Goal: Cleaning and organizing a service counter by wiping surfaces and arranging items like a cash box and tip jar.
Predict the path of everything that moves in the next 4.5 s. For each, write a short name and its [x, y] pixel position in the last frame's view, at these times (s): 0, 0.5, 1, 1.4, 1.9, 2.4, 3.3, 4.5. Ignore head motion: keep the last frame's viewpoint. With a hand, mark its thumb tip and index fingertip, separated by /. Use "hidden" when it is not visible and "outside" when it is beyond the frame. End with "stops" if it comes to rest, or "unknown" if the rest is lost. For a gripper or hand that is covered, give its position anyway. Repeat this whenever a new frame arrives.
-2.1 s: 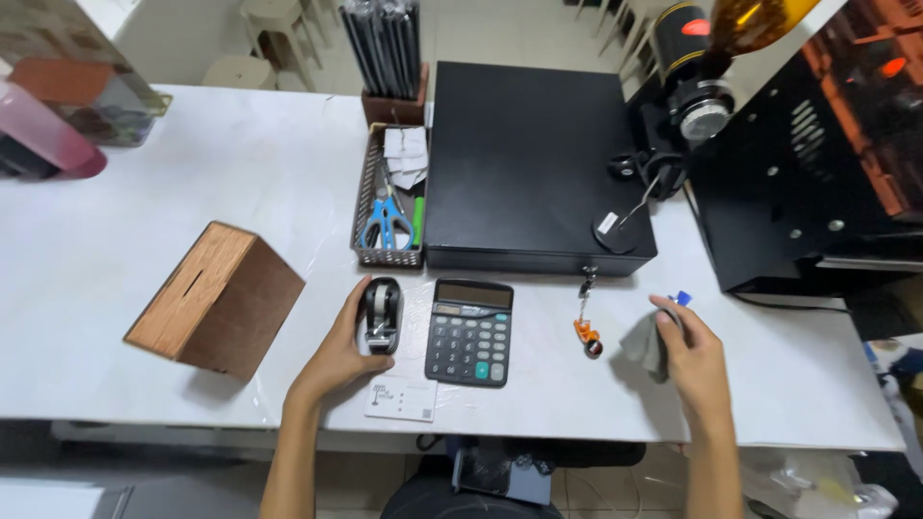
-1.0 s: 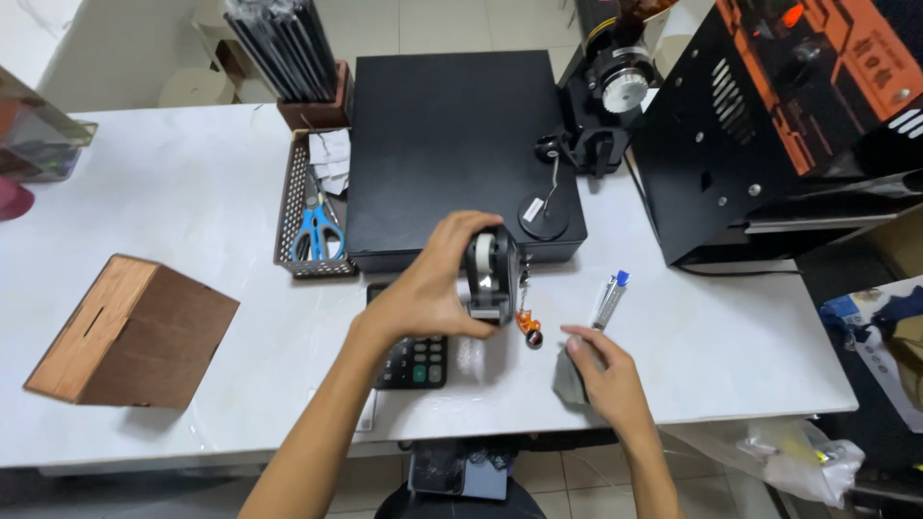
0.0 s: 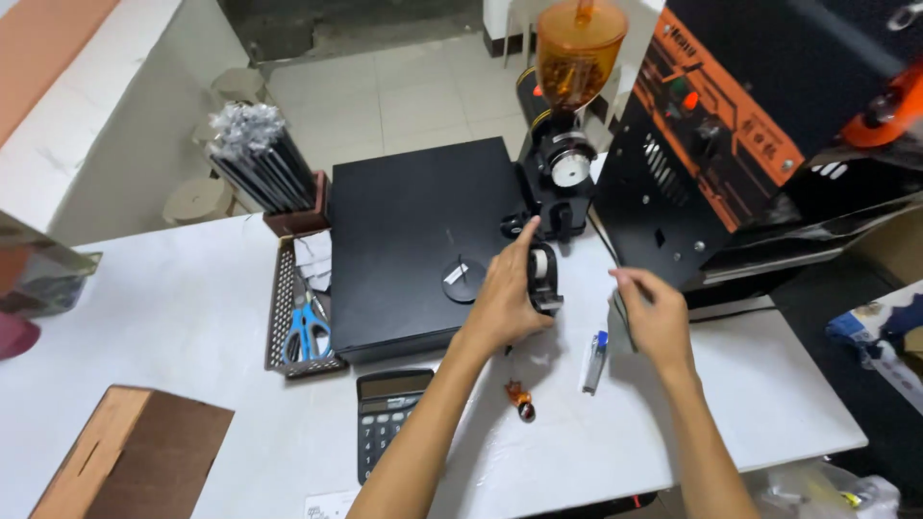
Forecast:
black tape dispenser: [542, 277] [524, 258] stops
grey cleaning cloth: [626, 314] [610, 371] [596, 379] [618, 384] [466, 407] stops
receipt spike with white paper slips: [314, 259] [314, 259] [314, 259] [314, 259] [314, 259] [314, 259] [245, 358] [541, 427]
brown perforated plastic basket: [306, 306] [306, 306] [306, 306] [306, 306] [306, 306] [306, 306] [256, 405] [264, 407]
blue-handled scissors: [306, 321] [306, 321] [306, 321] [306, 321] [306, 321] [306, 321] [306, 321] [266, 408]
left hand: [550, 322]/[537, 221] [537, 305]/[509, 212] [541, 371]/[516, 314] [420, 474]/[409, 446] [270, 413]/[250, 384] [97, 472]/[12, 412] [219, 473]/[196, 438] [244, 479]/[253, 411]
right hand: [620, 276]/[612, 273] [616, 333]/[610, 326] [576, 360]/[597, 353] [611, 371]/[627, 352] [454, 421]/[460, 384] [251, 369]/[251, 332] [198, 357]/[212, 335] [529, 412]/[554, 384]

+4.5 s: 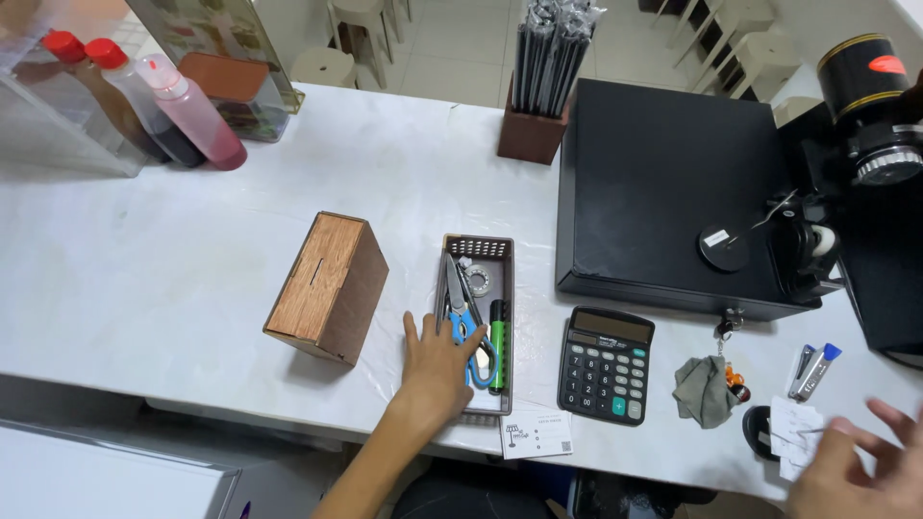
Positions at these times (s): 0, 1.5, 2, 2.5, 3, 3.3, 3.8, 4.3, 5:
brown perforated plastic basket: [476, 326] [468, 326] [469, 327] [456, 323] [457, 318] [456, 313] [461, 315] stops
blue-handled scissors: [464, 326] [393, 336] stops
bunch of pens: [461, 288] [461, 288] [452, 309] [444, 321] [520, 291] [520, 317] [523, 336] stops
left hand: [466, 391]/[479, 328] [413, 404]/[417, 369] [447, 401]/[448, 379] [447, 401]/[448, 383] [452, 367]/[458, 345] [472, 357]/[476, 351] [468, 378]/[475, 364] [466, 382]/[474, 370] [475, 355]/[480, 353]
right hand: [838, 425]/[905, 409] [491, 358]/[495, 326] [446, 314]/[463, 277] [438, 313]/[447, 312] [519, 261]/[505, 267] [487, 319]/[510, 311] [496, 333]/[509, 328] stops

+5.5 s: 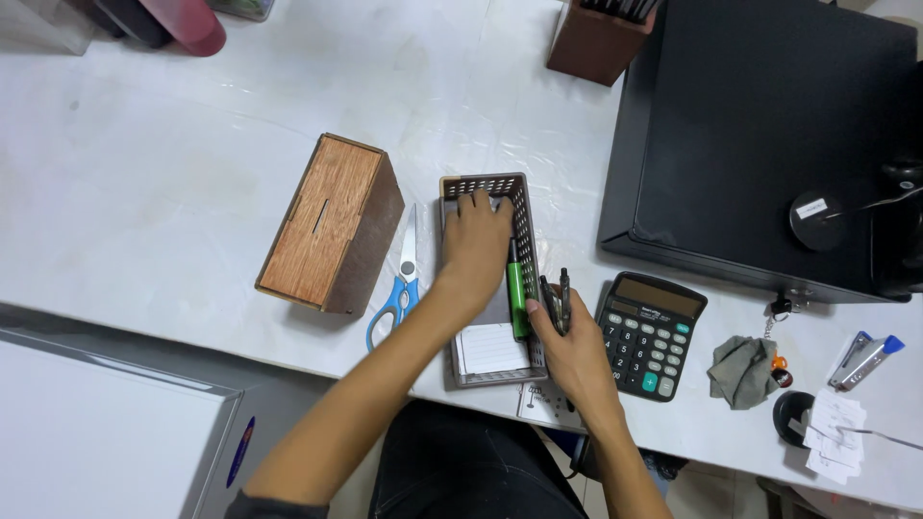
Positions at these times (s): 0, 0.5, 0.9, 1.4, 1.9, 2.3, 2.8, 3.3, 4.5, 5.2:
bunch of pens: [557, 308] [560, 311] [560, 324] [573, 329] [578, 364] [551, 359] [539, 327] [530, 296] [566, 275] [512, 291]
left hand: [492, 236]/[496, 211] [475, 232]/[484, 202] [486, 231]/[501, 216] [475, 220]/[488, 212] [586, 327]/[578, 281] [549, 332]/[541, 273] [533, 359]/[523, 320] [534, 377]/[507, 307] [468, 319]/[472, 285] [500, 311]/[499, 279]
right hand: [531, 303]/[541, 304] [543, 300]/[547, 303] [545, 316]/[547, 315] [560, 328]/[565, 313] [581, 326]/[559, 308] [565, 312]/[546, 279] [542, 303]/[526, 280] [526, 265]/[517, 231] [564, 264]/[545, 237] [527, 314]/[523, 287]

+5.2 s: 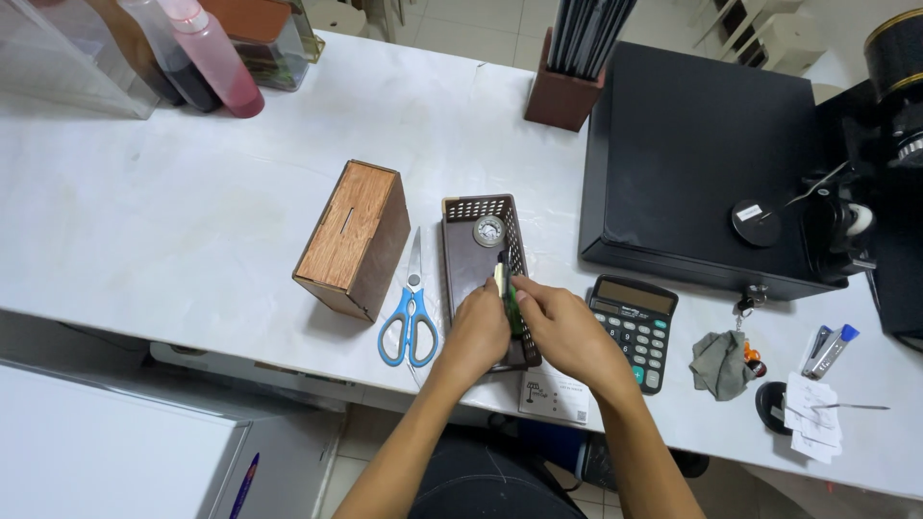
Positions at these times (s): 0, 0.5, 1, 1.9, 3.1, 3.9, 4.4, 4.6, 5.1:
empty receipt spike with labelled black base: [756, 223] [756, 223] [756, 223] [756, 223] [756, 223] [612, 192] [475, 237] stops
bunch of pens: [503, 288] [495, 289] [487, 307] [487, 307] [487, 307] [487, 307] [487, 307] [487, 307] [484, 281]
left hand: [494, 309]/[491, 284] [490, 306]/[482, 288] [478, 240]/[483, 230] [463, 300]/[474, 292] [478, 320]/[499, 297] [460, 337]/[456, 311] [456, 335]/[454, 308] [462, 336]/[466, 311] [496, 294]/[478, 270]
right hand: [515, 292]/[511, 279] [533, 293]/[523, 280] [530, 304]/[517, 290] [531, 304]/[516, 289] [656, 315]/[651, 291] [670, 163]/[649, 167] [494, 213]/[488, 218] [492, 211]/[486, 213] [518, 223]/[511, 202]

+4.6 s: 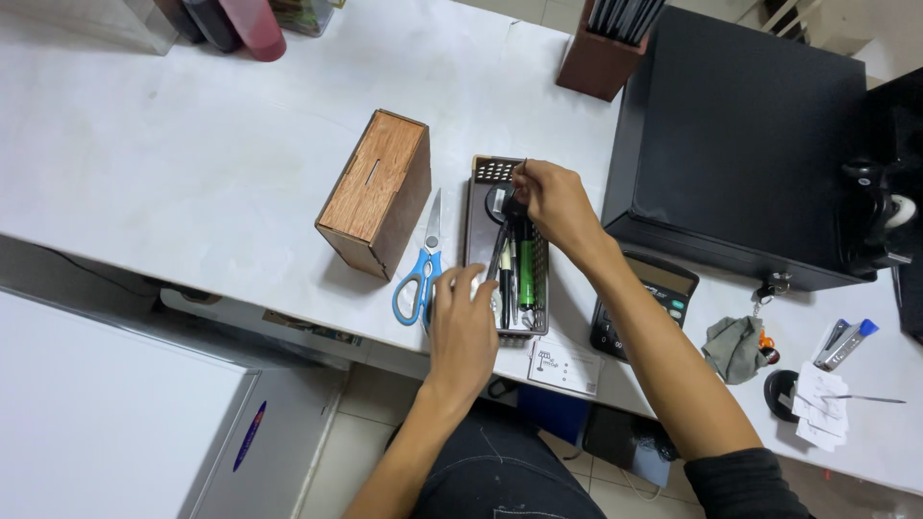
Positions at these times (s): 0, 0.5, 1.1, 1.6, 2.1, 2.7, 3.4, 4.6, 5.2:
receipt spike with white paper slips: [812, 402] [812, 402] [812, 402] [811, 407] [654, 268] [499, 258] [499, 234] stops
bunch of pens: [505, 274] [506, 250] [500, 266] [498, 260] [451, 242] [441, 267] [503, 284] [534, 265] [530, 283]
left hand: [486, 302]/[491, 277] [520, 264]/[502, 237] [510, 266]/[495, 228] [504, 267]/[498, 233] [463, 241]/[467, 212] [449, 267]/[454, 238] [507, 288]/[524, 256] [523, 259]/[546, 234] [501, 285]/[519, 255]
right hand: [525, 176]/[518, 178] [553, 189]/[547, 167] outside [861, 404]/[866, 391] [722, 258]/[719, 249] [517, 223]/[506, 218] [545, 219]/[535, 201] [596, 260]/[589, 238] [578, 269]/[567, 257]

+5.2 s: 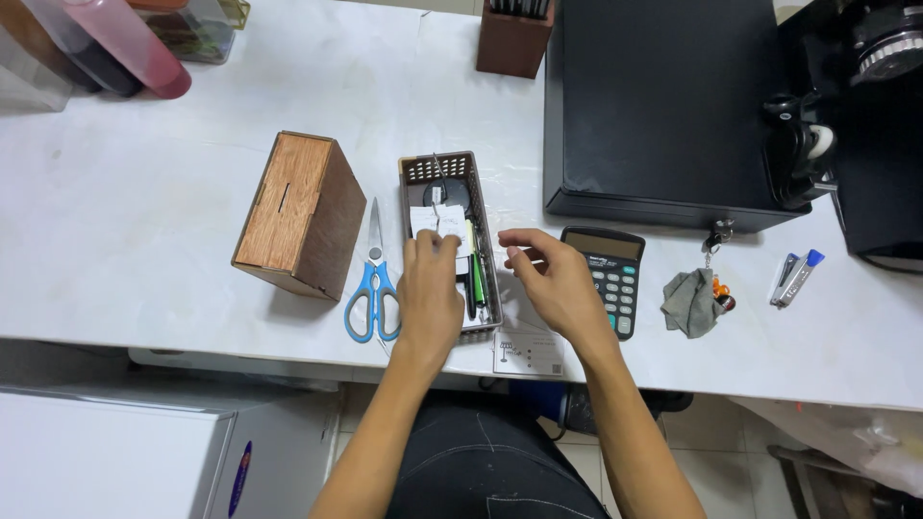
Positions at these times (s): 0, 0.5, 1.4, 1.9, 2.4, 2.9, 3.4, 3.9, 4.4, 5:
brown perforated plastic basket: [448, 242] [448, 242] [441, 245] [439, 245] [439, 243] [438, 242] [437, 247] [443, 244] [477, 188] [503, 137]
left hand: [442, 278]/[454, 245] [471, 288]/[463, 270] [459, 282]/[462, 274] [444, 256]/[447, 241] [431, 228]/[427, 215] [420, 233]/[427, 201] [426, 243]/[406, 184] [426, 293]/[401, 254] [447, 234]/[438, 197] [475, 172]/[467, 143]
right hand: [510, 250]/[500, 238] [508, 269]/[499, 257] [485, 299]/[487, 273] [483, 297]/[486, 273] [481, 296]/[485, 278] [480, 297]/[483, 279] [479, 301]/[483, 283] [482, 287]/[485, 244] [514, 242]/[525, 204] [546, 266]/[550, 233]

